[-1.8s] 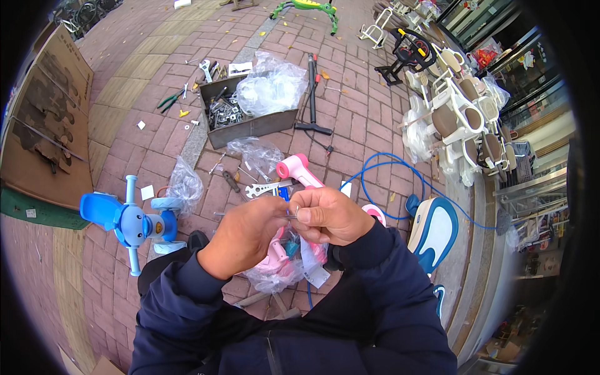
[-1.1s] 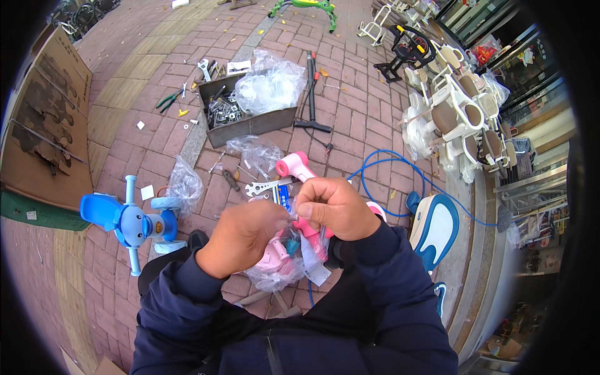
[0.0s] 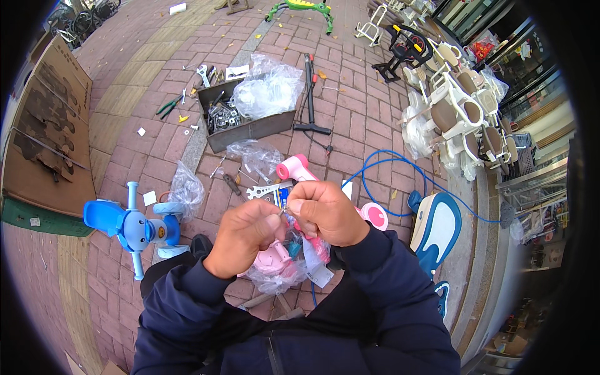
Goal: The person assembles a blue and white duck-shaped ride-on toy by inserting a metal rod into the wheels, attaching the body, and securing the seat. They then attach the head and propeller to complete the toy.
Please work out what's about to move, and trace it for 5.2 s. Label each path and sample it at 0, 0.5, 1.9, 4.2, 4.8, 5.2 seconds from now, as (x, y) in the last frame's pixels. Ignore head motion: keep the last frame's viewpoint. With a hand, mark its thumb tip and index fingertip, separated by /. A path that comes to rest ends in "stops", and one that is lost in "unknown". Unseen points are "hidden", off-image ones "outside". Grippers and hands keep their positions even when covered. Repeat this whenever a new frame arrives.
left hand: (274, 218)/(281, 218) (270, 211)/(272, 209) (282, 230)/(281, 220) (232, 177)/(237, 164) (236, 183)/(242, 171) (235, 182)/(242, 171)
right hand: (292, 204)/(288, 211) (288, 199)/(290, 193) (295, 208)/(292, 214) (282, 217)/(277, 224) (293, 217)/(292, 223) (293, 221)/(293, 225)

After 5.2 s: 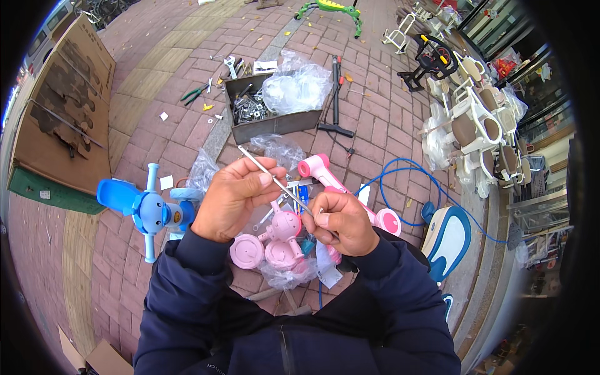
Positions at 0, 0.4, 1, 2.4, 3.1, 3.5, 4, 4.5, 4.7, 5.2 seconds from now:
long metal axle rod: (284, 188) (282, 187) (281, 186) (280, 186) (281, 188) (277, 180) (215, 162) (173, 199) (171, 193) (179, 185)
pink plastic wheel: (247, 251) (247, 251) (247, 251) (247, 251) (247, 251) (247, 251) (247, 251) (247, 251) (248, 251) (233, 220)
small metal fastener: (322, 211) (322, 212) hidden hidden hidden (321, 203) (296, 216) hidden hidden hidden
left hand: (266, 173)/(272, 163) (264, 173)/(270, 162) (260, 171)/(267, 159) (244, 154)/(237, 138) (240, 154)/(256, 153) (284, 183)/(283, 190) (220, 157)/(218, 172) (169, 176)/(180, 199) (168, 178)/(179, 203) (177, 167)/(186, 190)
right hand: (319, 216)/(318, 221) (319, 219)/(317, 222) (320, 221)/(317, 223) (320, 221)/(320, 226) (321, 223)/(319, 226) (314, 207)/(315, 210) (298, 213)/(291, 205) (254, 258)/(255, 253) (249, 264)/(250, 260) (239, 227)/(251, 221)

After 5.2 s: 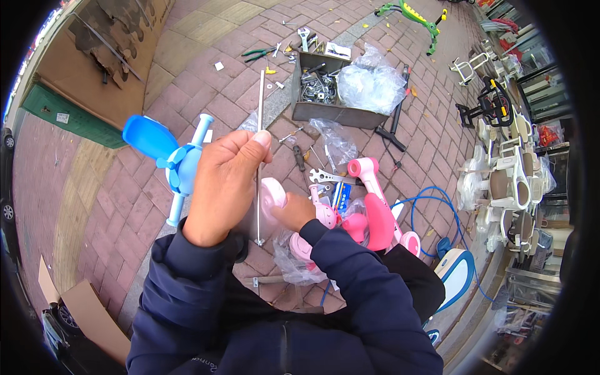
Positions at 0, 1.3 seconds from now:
long metal axle rod: (260, 157) (384, 202)
pink plastic wheel: (273, 200) (428, 195)
left hand: (266, 136)/(265, 165) (369, 214)/(360, 211)
right hand: (275, 208)/(287, 204) (448, 203)/(419, 179)

